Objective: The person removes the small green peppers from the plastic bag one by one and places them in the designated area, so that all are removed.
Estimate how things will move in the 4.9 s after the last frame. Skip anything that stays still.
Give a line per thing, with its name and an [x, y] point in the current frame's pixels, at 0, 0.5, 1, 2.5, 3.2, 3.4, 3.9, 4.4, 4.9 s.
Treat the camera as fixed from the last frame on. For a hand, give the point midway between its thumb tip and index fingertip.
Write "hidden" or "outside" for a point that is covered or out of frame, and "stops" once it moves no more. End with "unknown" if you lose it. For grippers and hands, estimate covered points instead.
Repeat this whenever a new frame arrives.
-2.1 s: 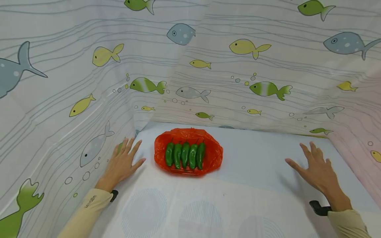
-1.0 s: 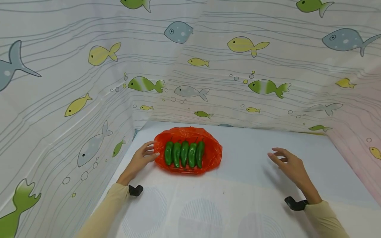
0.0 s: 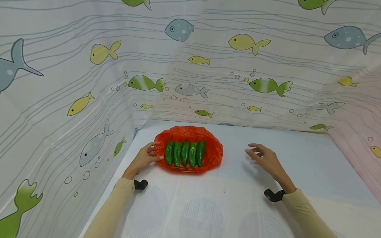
right hand: [245, 148] [232, 146] [219, 144] [196, 144] [196, 146] [195, 146] [193, 145] [194, 146] [199, 146]

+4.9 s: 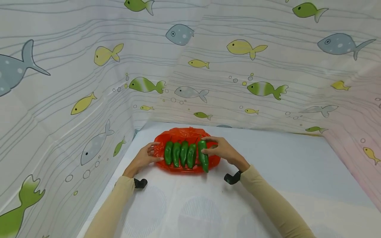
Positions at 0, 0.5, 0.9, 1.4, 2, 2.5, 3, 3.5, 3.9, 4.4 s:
small green pepper: [204, 155] [210, 152] [215, 151] [222, 149] [228, 148] [232, 147] [236, 147] stops
right hand: [198, 146] [206, 143] [211, 141] [218, 140] [225, 139] [230, 138] [232, 139] stops

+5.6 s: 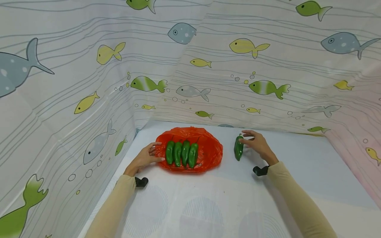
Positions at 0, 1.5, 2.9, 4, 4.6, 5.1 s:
right hand: [238, 136] [214, 140] [195, 148] [190, 149] stops

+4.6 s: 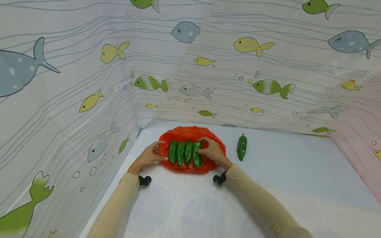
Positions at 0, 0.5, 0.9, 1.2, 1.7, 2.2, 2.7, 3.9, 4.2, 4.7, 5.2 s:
small green pepper: [197, 155] [197, 154] [197, 154] [198, 154] [201, 154] [206, 153] [210, 152] [223, 149] [226, 148] [234, 147] [243, 148]
right hand: [193, 147] [192, 146] [192, 145] [193, 145] [196, 145] [201, 144] [205, 143] [218, 140] [222, 139] [231, 138] [240, 139]

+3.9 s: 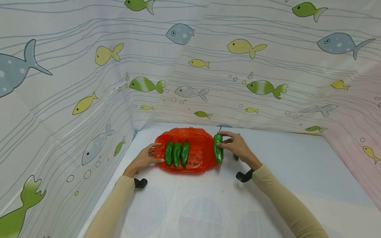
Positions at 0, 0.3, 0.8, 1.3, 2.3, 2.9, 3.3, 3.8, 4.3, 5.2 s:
small green pepper: [218, 149] [222, 147] [229, 147] [238, 148] [247, 148] [248, 149] stops
right hand: [214, 140] [218, 139] [227, 138] [235, 139] [245, 139] [246, 141] [246, 141] [248, 141] [249, 137] [229, 138]

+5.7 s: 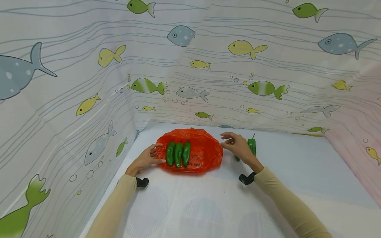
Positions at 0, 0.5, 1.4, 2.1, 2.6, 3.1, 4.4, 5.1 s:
right hand: [217, 140] [204, 144] [189, 148] [183, 147] [182, 147] [181, 148] [182, 147] [185, 145]

